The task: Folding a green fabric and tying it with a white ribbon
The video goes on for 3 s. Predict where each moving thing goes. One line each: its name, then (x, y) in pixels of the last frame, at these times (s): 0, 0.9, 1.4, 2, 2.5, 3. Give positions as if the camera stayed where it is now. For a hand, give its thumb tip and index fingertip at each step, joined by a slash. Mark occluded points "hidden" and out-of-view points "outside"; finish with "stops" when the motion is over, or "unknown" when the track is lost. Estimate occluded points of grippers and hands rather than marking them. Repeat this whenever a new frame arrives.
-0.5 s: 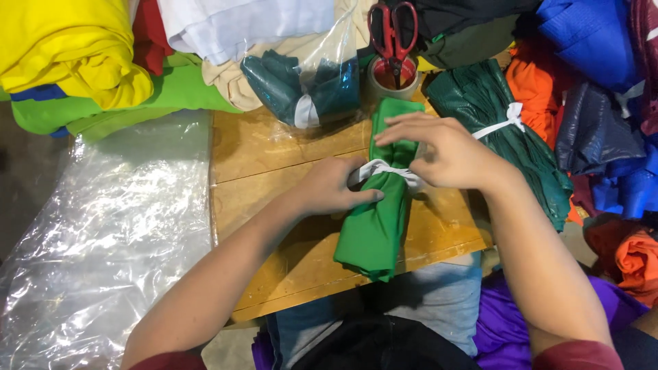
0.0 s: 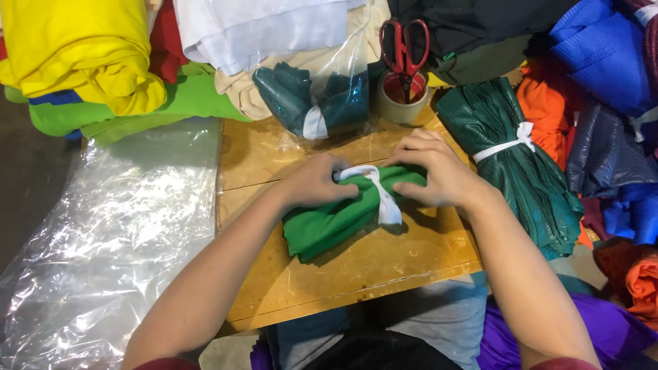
folded green fabric bundle tied with white ribbon: (358, 203) (375, 190) (361, 201) (362, 209) (365, 215) (353, 197)
left hand: (359, 191)/(349, 187) (353, 209)/(332, 180) (363, 187)/(366, 153) (367, 199)/(378, 187) (372, 204)/(375, 196) (357, 184)/(353, 177)
right hand: (398, 183)/(389, 168) (415, 158)/(419, 152) (397, 141)/(414, 140) (411, 127)/(420, 132) (408, 134)/(416, 138) (416, 125)/(425, 131)

